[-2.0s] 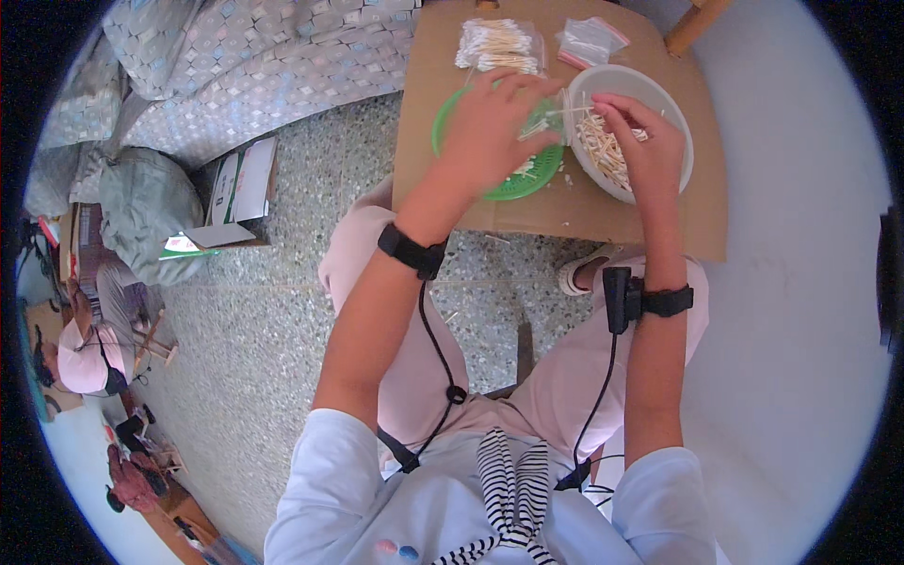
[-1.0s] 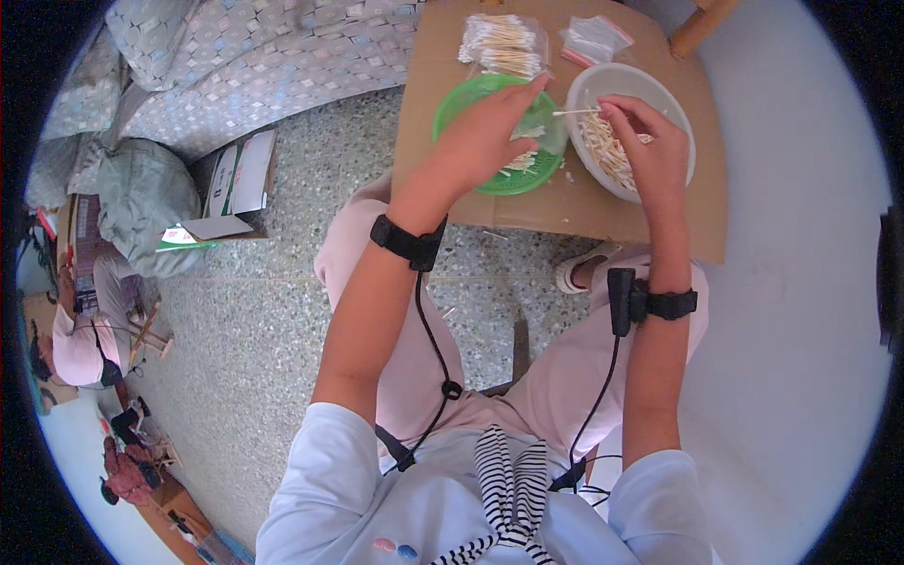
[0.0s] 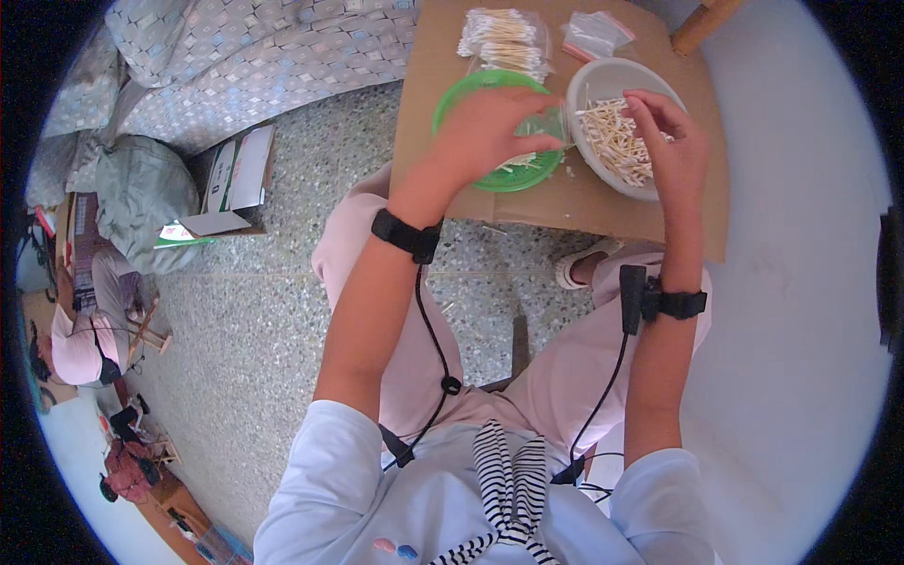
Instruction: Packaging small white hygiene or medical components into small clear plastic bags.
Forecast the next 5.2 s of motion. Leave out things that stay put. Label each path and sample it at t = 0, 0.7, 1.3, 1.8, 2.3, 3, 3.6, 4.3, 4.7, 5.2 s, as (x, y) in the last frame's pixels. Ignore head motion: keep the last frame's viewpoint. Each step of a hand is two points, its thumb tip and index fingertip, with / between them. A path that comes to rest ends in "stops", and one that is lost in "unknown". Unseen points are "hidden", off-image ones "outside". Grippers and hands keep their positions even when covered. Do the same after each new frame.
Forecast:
small clear plastic bag: (547, 124) (545, 119) (553, 135) (561, 136) (565, 133) (552, 144) (552, 144) (555, 125) (549, 109) (554, 111)
cotton swab: (600, 109) (549, 117) hidden hidden hidden hidden hidden hidden hidden hidden
cotton swab: hidden hidden hidden (614, 99) (614, 78) (584, 90) (625, 81) (609, 103) (610, 105) (600, 105)
left hand: (555, 147)/(556, 103) (548, 129)/(546, 100) (553, 150)/(557, 105) (556, 130)/(567, 84) (589, 134)/(585, 91) (556, 97)/(556, 85) (564, 126)/(564, 72) (564, 146)/(561, 109) (559, 123)/(561, 78) (572, 127)/(568, 86)
right hand: (631, 105)/(629, 96) (572, 124)/(571, 112) (593, 135)/(593, 119) (621, 111)/(620, 101) (616, 94)/(617, 92) (596, 100)/(594, 93) (651, 88)/(639, 80) (634, 97)/(626, 92) stops

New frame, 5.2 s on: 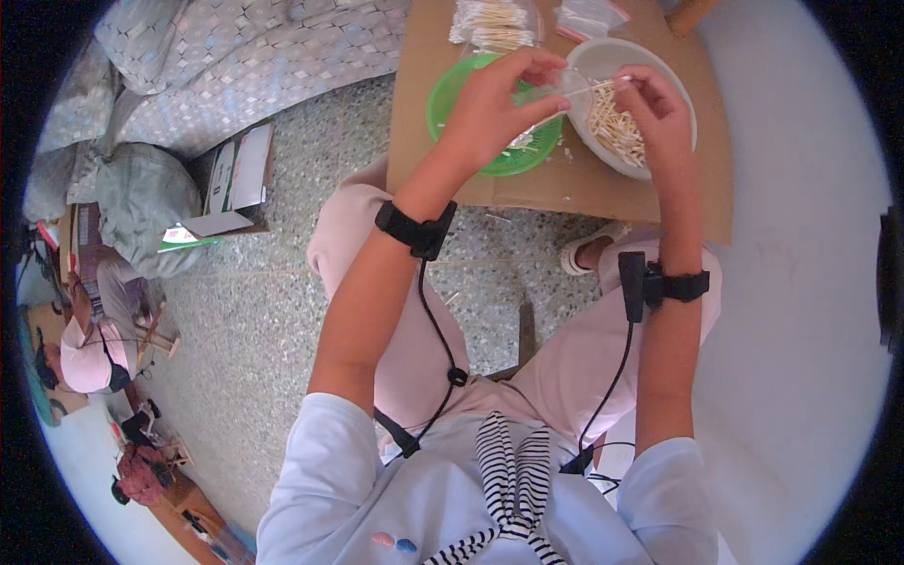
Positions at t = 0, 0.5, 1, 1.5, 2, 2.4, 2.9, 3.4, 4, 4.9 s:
small clear plastic bag: (548, 93) (550, 86) (554, 93) (543, 91) (548, 101) (541, 113) stops
cotton swab: (596, 86) (559, 89) hidden hidden hidden hidden hidden hidden hidden hidden
left hand: (567, 109)/(562, 67) (562, 105)/(555, 55) (563, 113)/(558, 57) (561, 113)/(549, 48) (543, 109)/(560, 60) (559, 106)/(560, 34) (628, 395)/(643, 349) (639, 425)/(653, 381) (667, 413)/(687, 373) (618, 431)/(642, 398)
right hand: (625, 82)/(621, 76) (588, 93)/(579, 84) (615, 99)/(603, 81) (619, 118)/(626, 109) (625, 83)/(629, 80) (618, 82)/(618, 80) (612, 69)/(613, 71) (623, 68)/(623, 69) (617, 71)/(614, 73) (615, 67)/(614, 69)

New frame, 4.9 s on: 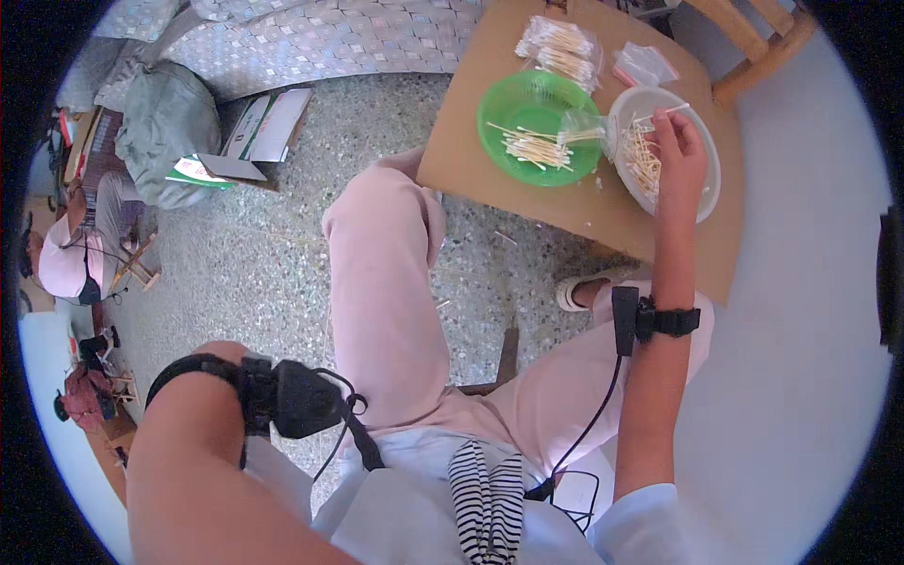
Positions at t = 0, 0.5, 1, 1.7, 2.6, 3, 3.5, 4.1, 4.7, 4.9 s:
cotton swab: (667, 112) (665, 112) (665, 108) (662, 111) (619, 124) (615, 134) (599, 103) (589, 97) stops
left hand: (631, 430)/(652, 403) (646, 437)/(673, 412) (616, 443)/(649, 417) (635, 386)/(669, 353) (588, 135)/(582, 129) (596, 152)/(597, 152) (571, 91)/(576, 98) (557, 99)/(554, 89) (556, 90)/(550, 117) (558, 92)/(559, 101)
right hand: (657, 115)/(655, 117) (655, 115)/(653, 119) (663, 111)/(660, 111) (654, 114)/(650, 117) (608, 133)/(605, 131) (626, 125)/(624, 119) (615, 114)/(611, 109) (607, 110)/(604, 101) stops

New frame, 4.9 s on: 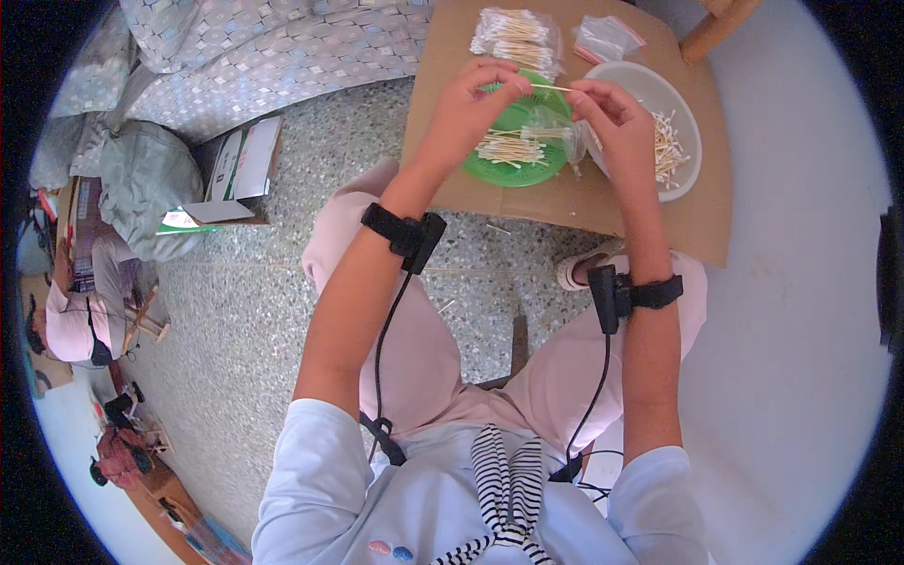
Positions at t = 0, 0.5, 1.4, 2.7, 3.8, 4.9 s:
cotton swab: (552, 88) (601, 100) (568, 111) hidden hidden hidden
left hand: (522, 85)/(526, 93) (564, 160)/(567, 123) (558, 132)/(555, 108) (517, 114)/(524, 92) (564, 111)/(556, 99) (494, 94)/(489, 83)
right hand: (574, 97)/(571, 92) (627, 91)/(621, 79) (590, 97)/(592, 79) (609, 151)/(605, 127) (590, 97)/(584, 81) (614, 141)/(615, 131)

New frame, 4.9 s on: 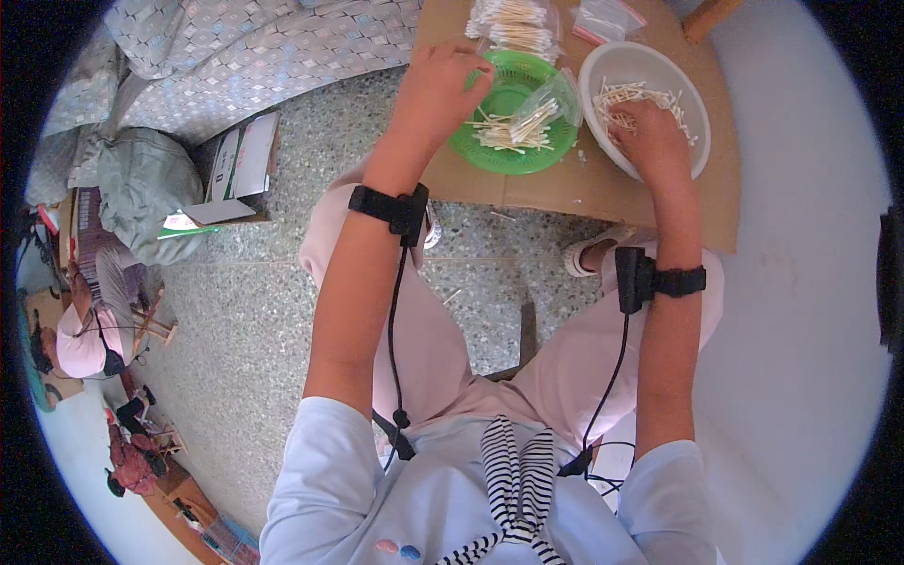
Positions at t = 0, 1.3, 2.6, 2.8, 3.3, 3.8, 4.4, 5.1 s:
cotton swab: hidden (591, 75) (606, 70) (603, 69) (612, 80) (600, 81) (604, 76) (608, 85)
left hand: (490, 80)/(485, 68) (572, 75)/(562, 73) (585, 83)/(576, 79) (586, 84)/(577, 78) (574, 82)/(567, 79) (578, 90)/(569, 83) (578, 88)/(566, 79) (582, 102)/(572, 91)
right hand: (618, 124)/(619, 114) (614, 92)/(608, 83) (643, 79)/(629, 69) (643, 78)/(632, 71) (650, 85)/(641, 81) (621, 90)/(614, 85) (633, 89)/(630, 83) (634, 89)/(629, 81)

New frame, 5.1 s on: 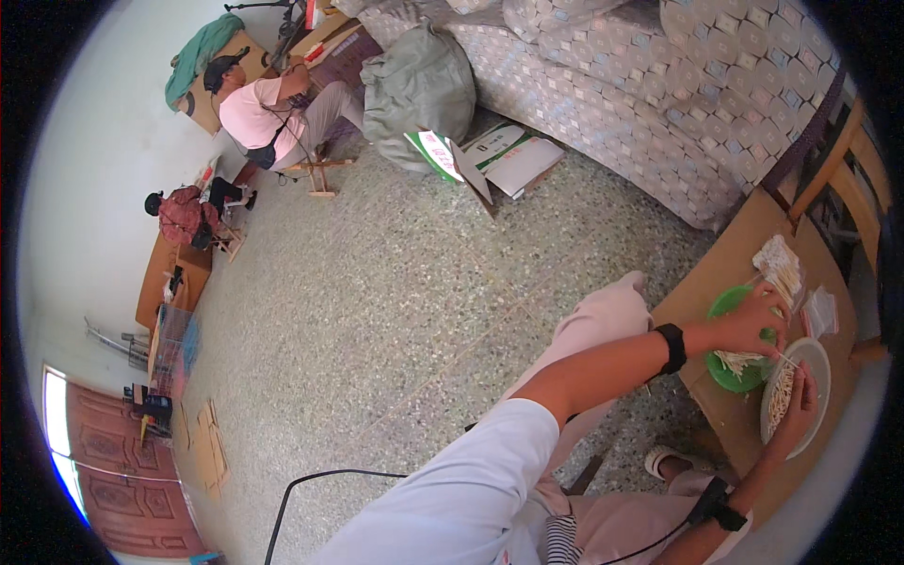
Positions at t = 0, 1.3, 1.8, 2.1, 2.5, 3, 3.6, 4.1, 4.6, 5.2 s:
cotton swab: (790, 360) (800, 350) (793, 353) (789, 355) (783, 358) (788, 352) (780, 339) (785, 333) stops
left hand: (770, 361)/(771, 349) (783, 336)/(776, 332) (767, 367)/(765, 356) outside unknown
right hand: (799, 374)/(800, 365) (815, 383)/(815, 371) (813, 370)/(809, 360) (821, 366)/(815, 356) (799, 353)/(790, 346) (804, 345)/(794, 339) (791, 342)/(787, 335) (793, 348)/(798, 338) (788, 351)/(793, 342) (801, 360)/(804, 354)

